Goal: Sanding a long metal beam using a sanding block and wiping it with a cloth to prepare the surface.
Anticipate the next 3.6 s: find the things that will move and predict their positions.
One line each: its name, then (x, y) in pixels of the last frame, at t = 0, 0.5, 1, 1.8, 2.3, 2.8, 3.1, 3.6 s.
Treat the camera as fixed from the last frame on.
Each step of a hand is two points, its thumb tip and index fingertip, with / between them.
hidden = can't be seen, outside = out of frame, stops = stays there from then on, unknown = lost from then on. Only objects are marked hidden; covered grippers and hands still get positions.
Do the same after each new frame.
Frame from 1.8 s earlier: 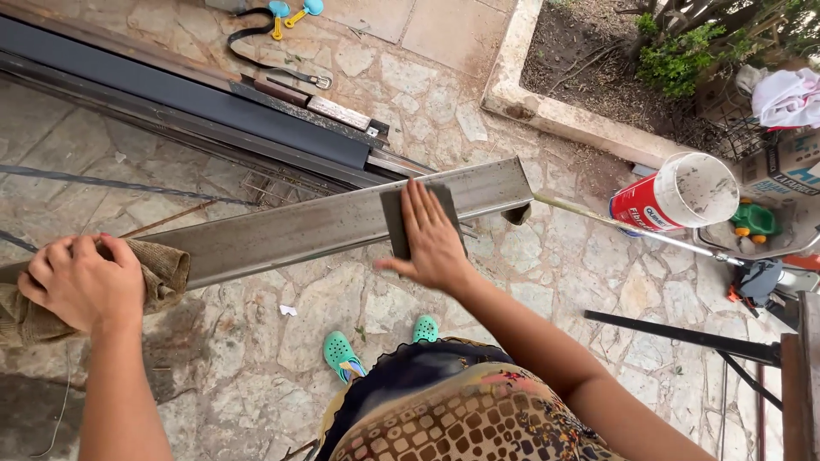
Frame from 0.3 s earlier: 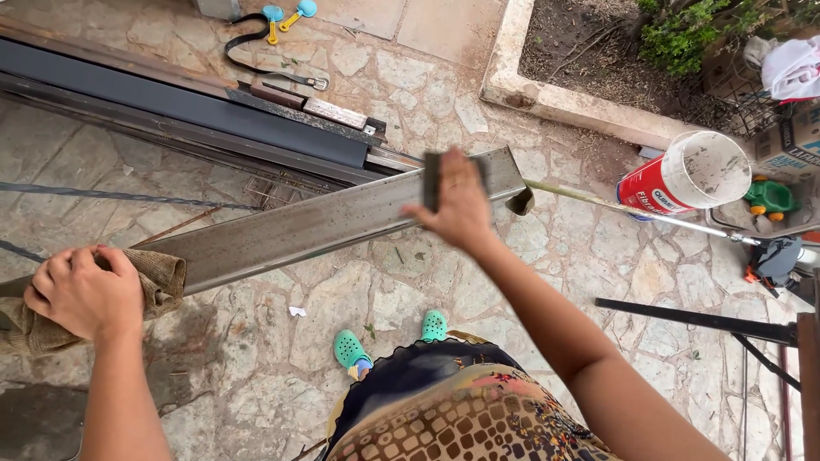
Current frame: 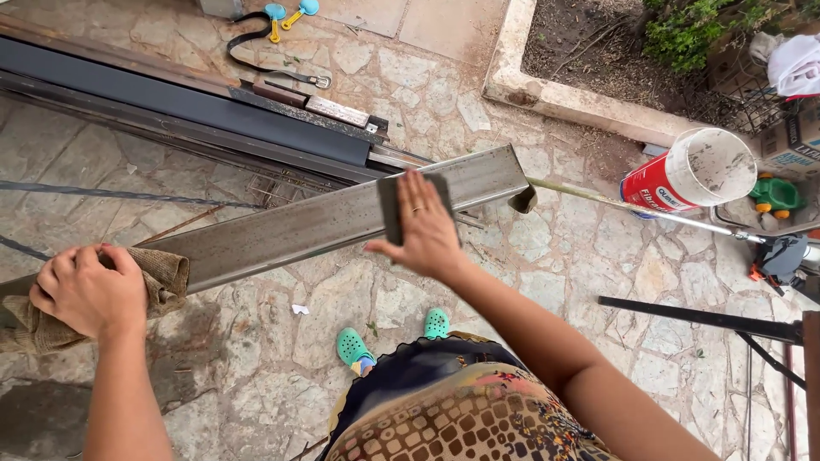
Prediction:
dark gray sandpaper sheet: (416, 213) (502, 185) (456, 226) (476, 214) (492, 196) (428, 232) (440, 210) (428, 211)
right hand: (371, 231)/(417, 165) (436, 203)/(487, 159) (413, 244)/(463, 184) (434, 233)/(482, 179) (426, 226)/(483, 168) (389, 254)/(437, 187) (391, 236)/(442, 176) (377, 239)/(420, 172)

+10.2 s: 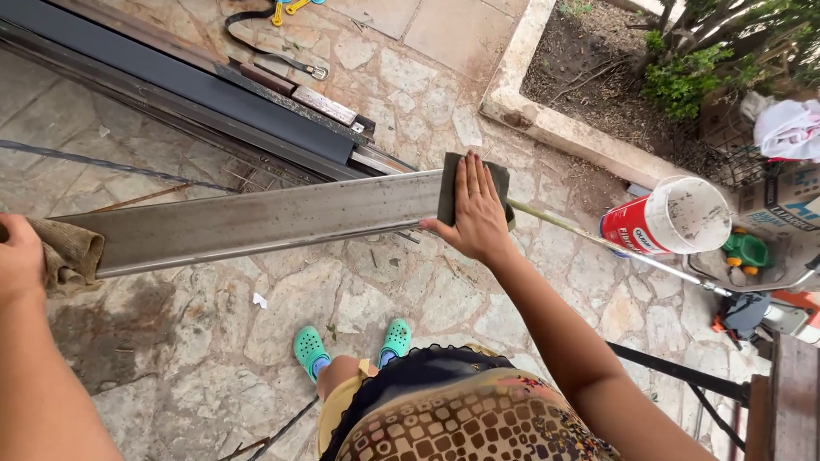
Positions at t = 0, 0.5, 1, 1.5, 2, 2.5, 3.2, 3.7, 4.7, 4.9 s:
dark gray sandpaper sheet: (474, 192) (382, 226) (396, 244) (428, 213) (445, 195) (376, 197) (353, 207) (230, 250) (309, 229) (307, 233)
brown cloth rag: hidden (45, 246) (16, 267) (3, 265) (1, 259) outside (1, 266) (43, 274) (456, 169) (437, 180)
right hand: (420, 229)/(463, 163) (337, 283)/(371, 191) (347, 288)/(387, 202) (358, 248)/(412, 180) (375, 201)/(443, 164) (304, 227)/(367, 166) (284, 239)/(345, 174) (173, 324)/(195, 232) (468, 130)/(454, 154) (442, 136)/(433, 173)

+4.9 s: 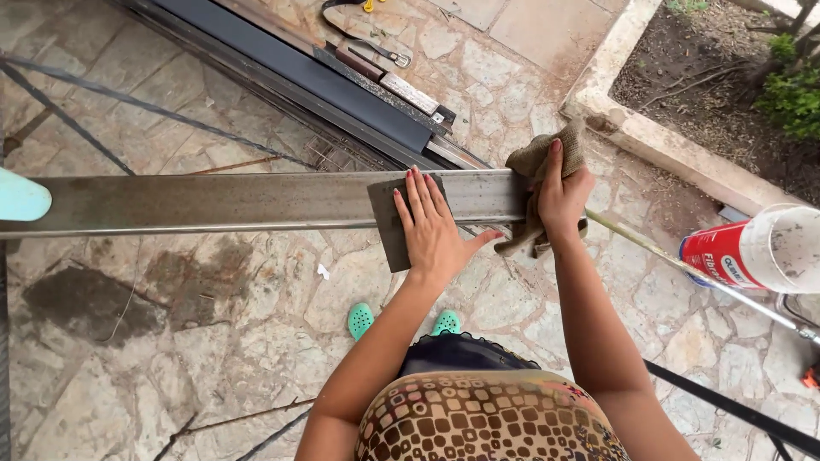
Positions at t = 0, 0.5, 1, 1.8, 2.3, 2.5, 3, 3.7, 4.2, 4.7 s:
dark gray sandpaper sheet: (411, 222) (455, 204) (453, 216) (452, 208) (337, 218) (435, 219) (334, 233) (388, 243) (319, 233) (307, 202)
left hand: (501, 242)/(429, 179) (533, 245)/(482, 172) (521, 256)/(468, 186) (521, 233)/(459, 175) (438, 227)/(362, 179) (504, 258)/(442, 187) (413, 264)/(351, 201) (455, 292)/(405, 218) (401, 261)/(335, 197) (399, 237)/(335, 169)
right hand: (557, 144)/(539, 179) (566, 150)/(540, 180) (575, 154)/(545, 181) (574, 153)/(541, 187) (574, 150)/(546, 181) (572, 151)/(544, 183) (573, 146)/(548, 174) (571, 147)/(551, 171) stops

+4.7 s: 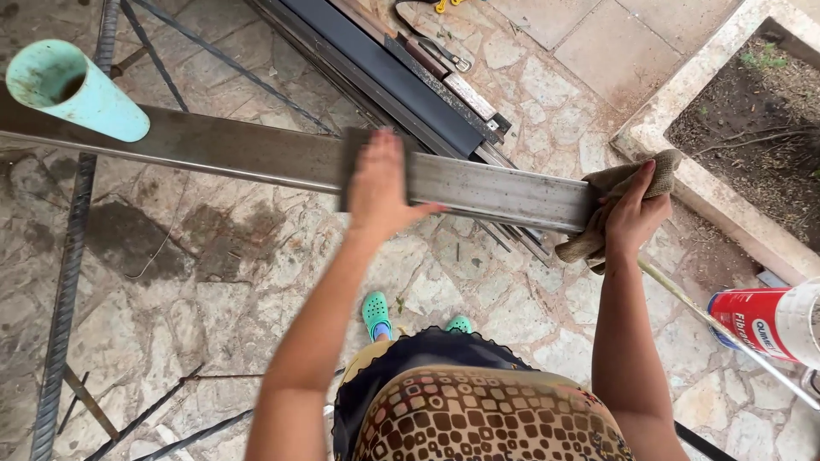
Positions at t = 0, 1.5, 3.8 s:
dark gray sandpaper sheet: (375, 170) hidden (402, 253)
left hand: (458, 220)/(409, 143) (428, 246)/(420, 190) (400, 263)/(378, 264)

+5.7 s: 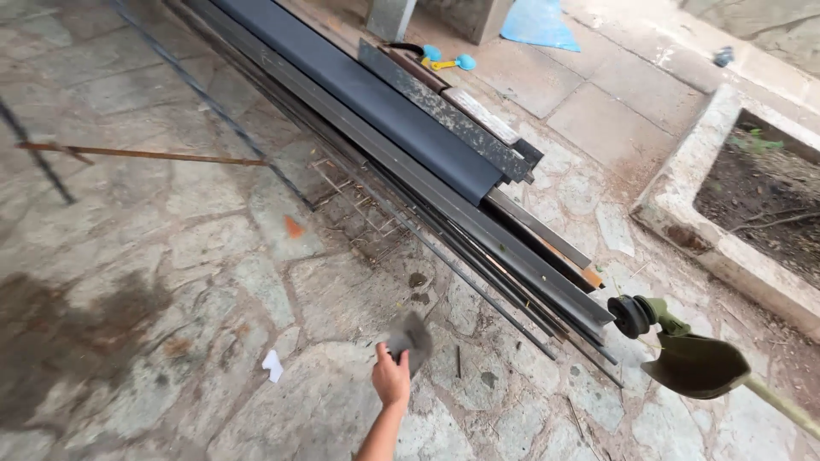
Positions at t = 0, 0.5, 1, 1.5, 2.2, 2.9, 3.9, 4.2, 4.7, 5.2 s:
dark gray sandpaper sheet: (409, 342) hidden outside hidden hidden hidden hidden hidden (642, 34) outside
left hand: (404, 348)/(391, 346) (206, 349)/(260, 412) outside unknown

